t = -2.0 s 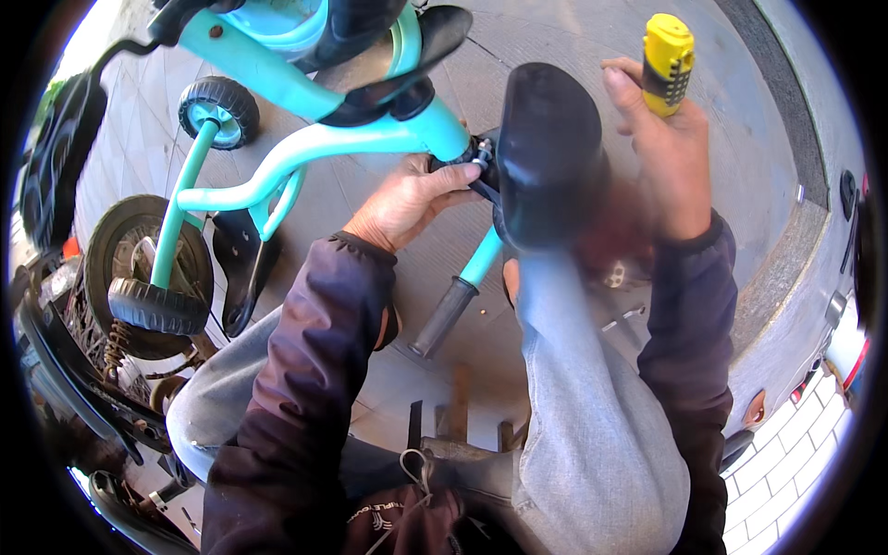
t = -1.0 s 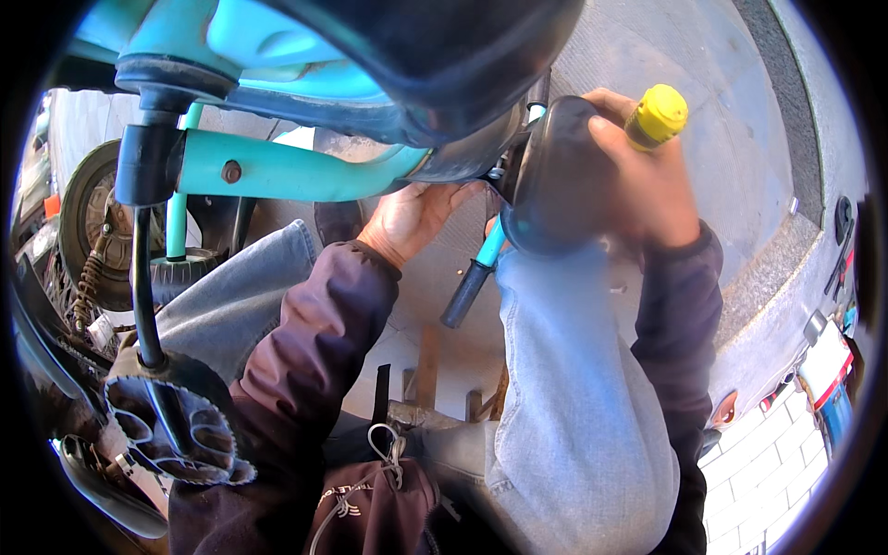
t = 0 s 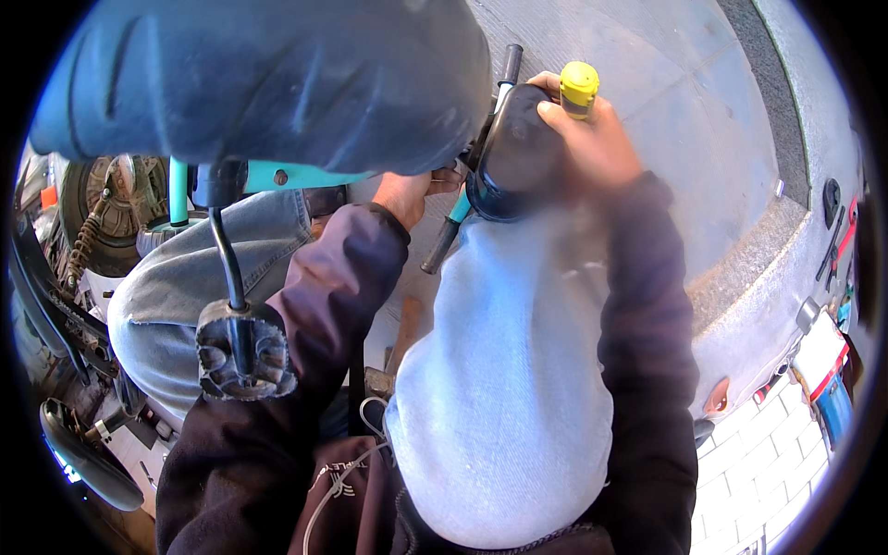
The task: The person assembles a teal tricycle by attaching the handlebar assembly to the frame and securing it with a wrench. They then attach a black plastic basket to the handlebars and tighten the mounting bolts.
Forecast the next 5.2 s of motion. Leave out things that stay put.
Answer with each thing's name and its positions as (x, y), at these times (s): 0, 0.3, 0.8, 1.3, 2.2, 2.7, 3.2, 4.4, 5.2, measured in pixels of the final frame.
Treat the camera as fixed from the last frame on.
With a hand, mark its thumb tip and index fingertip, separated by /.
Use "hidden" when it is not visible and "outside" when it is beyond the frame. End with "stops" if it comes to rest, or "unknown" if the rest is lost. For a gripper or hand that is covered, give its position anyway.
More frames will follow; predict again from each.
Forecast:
teal tricycle with black basket: (333, 153) (360, 132) (371, 126) (371, 121) (356, 134) (353, 133) (356, 132) (347, 33) hidden
yellow-handled screwdriver: (579, 90) (570, 91) (569, 85) (558, 81) (607, 113) (592, 83) (552, 112) (573, 109) (573, 109)
left hand: (431, 130)/(450, 149) (425, 129)/(444, 146) (422, 142)/(428, 145) (418, 141)/(423, 139) (406, 155)/(405, 145) (402, 145)/(404, 143) (414, 154)/(419, 148) (397, 56)/(427, 67) (80, 129)/(95, 107)
right hand: (544, 110)/(532, 94) (540, 113)/(531, 97) (542, 109)/(530, 93) (530, 108)/(527, 96) (560, 115)/(554, 101) (557, 100)/(556, 95) (557, 126)/(565, 122) outside unknown

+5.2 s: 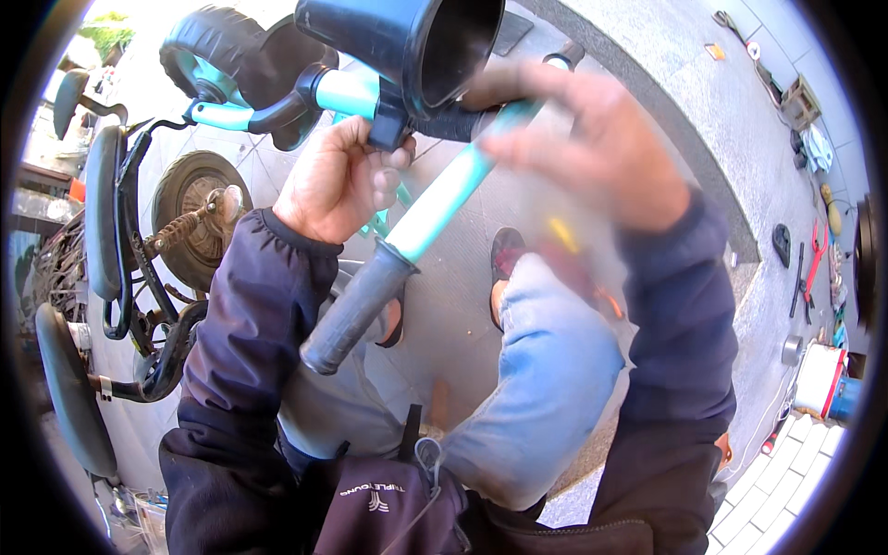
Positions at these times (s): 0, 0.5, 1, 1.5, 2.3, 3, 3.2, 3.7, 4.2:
teal tricycle with black basket: (354, 97) (302, 98) (354, 160) (377, 125) (430, 131) (436, 132) stops
left hand: (375, 130)/(401, 130) (316, 111)/(339, 115) (357, 42)/(384, 69) (349, 38)/(374, 32) (449, 92)/(450, 64) (456, 84)/(459, 59) (455, 83)/(457, 63) (460, 87)/(456, 67) (466, 87)/(458, 66)
right hand: (487, 169)/(475, 97) (427, 131)/(434, 82) (381, 24)/(441, 19) (390, 8)/(409, 3) (470, 22)/(481, 19) (474, 78)/(477, 89) (472, 74)/(463, 89) (479, 78)/(476, 99) (480, 78)/(475, 97)

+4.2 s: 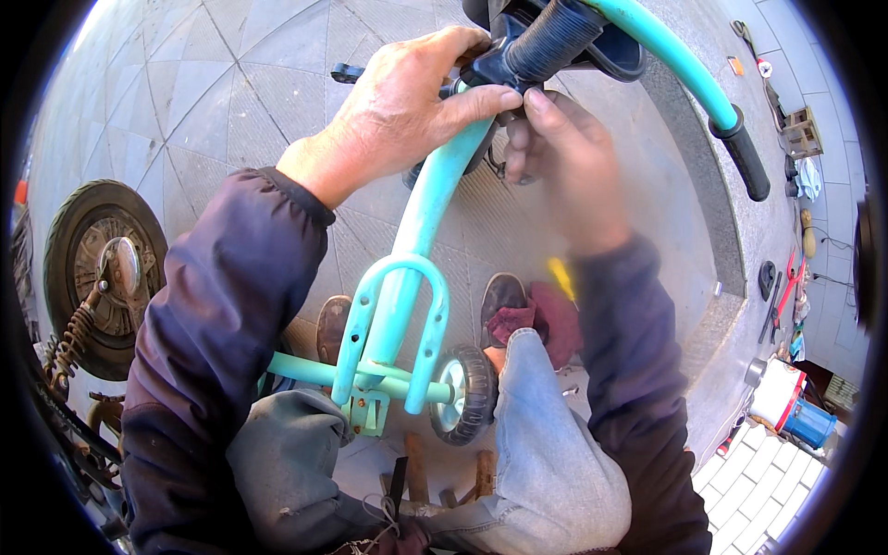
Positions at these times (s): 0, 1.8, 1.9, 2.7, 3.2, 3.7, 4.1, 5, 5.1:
teal tricycle with black basket: (434, 185) (454, 160) (453, 162) (449, 162) (437, 204) (433, 188) (430, 196) (443, 162) (441, 163)
left hand: (503, 100)/(484, 50) (501, 61)/(502, 14) (505, 61)/(505, 14) (534, 74)/(515, 6) (524, 121)/(476, 28) (513, 122)/(480, 24) (511, 130)/(468, 29) (502, 106)/(493, 43) (493, 105)/(493, 40)
right hand: (539, 94)/(511, 117) (615, 110)/(609, 81) (611, 109)/(610, 81) (578, 96)/(598, 56) (597, 71)/(604, 35) (591, 75)/(574, 65) (595, 86)/(582, 74) (556, 135)/(588, 75) (560, 143)/(597, 87)

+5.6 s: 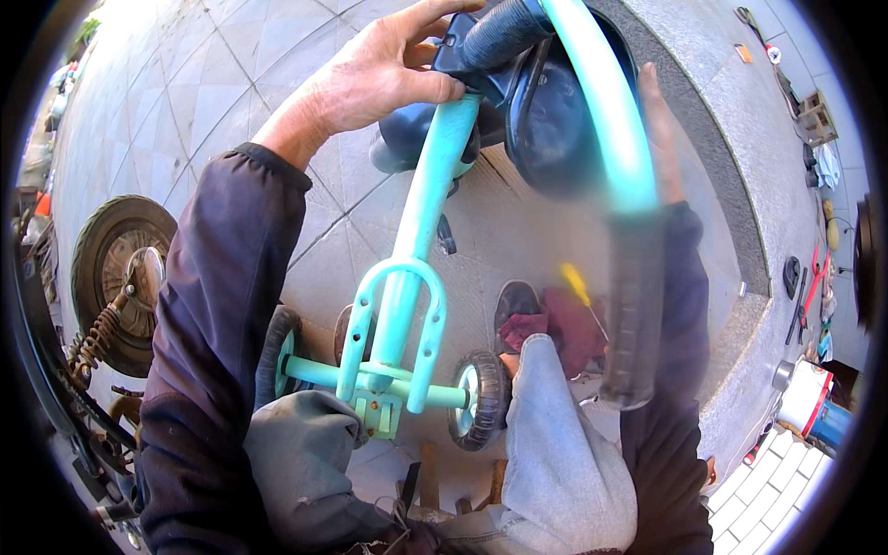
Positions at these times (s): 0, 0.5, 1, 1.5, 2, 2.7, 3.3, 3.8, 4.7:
teal tricycle with black basket: (434, 173) (429, 196) (444, 187) (480, 190) (502, 174) (603, 137) (617, 169) (567, 167) (541, 201)
left hand: (461, 102)/(479, 17) (457, 79)/(461, 57) (466, 90)/(476, 63) (475, 147)/(471, 137) (490, 233)/(486, 237) (596, 203)/(569, 204) (560, 191)/(549, 164) (494, 191)/(485, 161) (478, 212)/(474, 187)
right hand: (647, 78)/(594, 68) (619, 161)/(595, 137) (626, 130)/(612, 120) (629, 107)/(621, 101) (642, 110)/(632, 100) (761, 121)/(743, 100) (730, 199)/(717, 177) (674, 194)/(656, 174) (608, 190)/(585, 175)

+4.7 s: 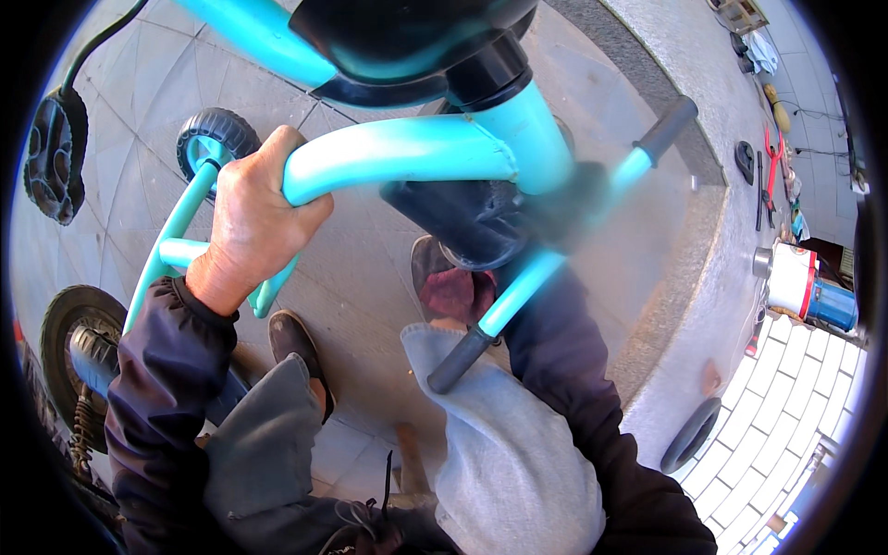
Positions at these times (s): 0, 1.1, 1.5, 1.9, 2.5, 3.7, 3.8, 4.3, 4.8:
teal tricycle with black basket: (388, 150) (384, 106) (387, 110) (391, 106) (394, 129) (389, 188) (394, 194) (399, 208) (358, 213)
left hand: (325, 187)/(310, 163) (328, 143)/(316, 123) (330, 149)/(316, 126) (336, 143)/(323, 122) (332, 158)/(321, 143) (352, 219)/(342, 197) (355, 223)/(346, 201) (369, 225)/(359, 200) (468, 282)/(463, 248)
right hand: (468, 110)/(436, 103) (528, 228)/(604, 183) (500, 196)/(557, 147) (520, 173)/(569, 140) (513, 203)/(535, 174) (476, 250)/(508, 200) (477, 256)/(508, 209) (478, 267)/(508, 227) (489, 271)/(507, 225)

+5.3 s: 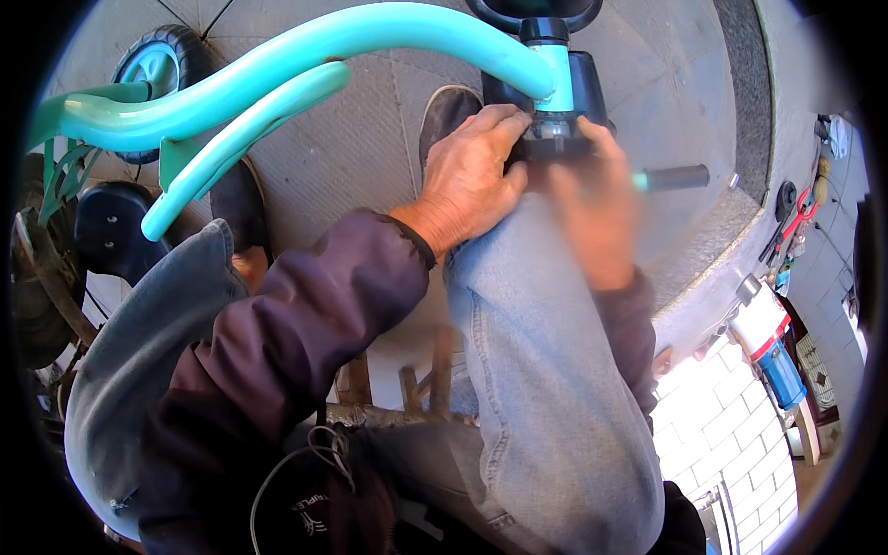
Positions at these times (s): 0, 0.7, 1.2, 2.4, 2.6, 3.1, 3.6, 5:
teal tricycle with black basket: (368, 31) (373, 32) (380, 22) outside outside (394, 25) (379, 25) (378, 33)
left hand: (517, 165)/(522, 115) (503, 168)/(524, 121) (497, 157)/(528, 108) (585, 76)/(580, 93) (587, 89)/(578, 101) (557, 140)/(541, 123) (545, 167)/(539, 119) (538, 123)/(532, 114)
right hand: (553, 170)/(585, 123) (606, 204)/(588, 212) (597, 151)/(545, 150) (614, 129)/(570, 131) (607, 125)/(571, 127) (588, 146)/(552, 141) (595, 148)/(555, 147) (584, 156)/(548, 154)

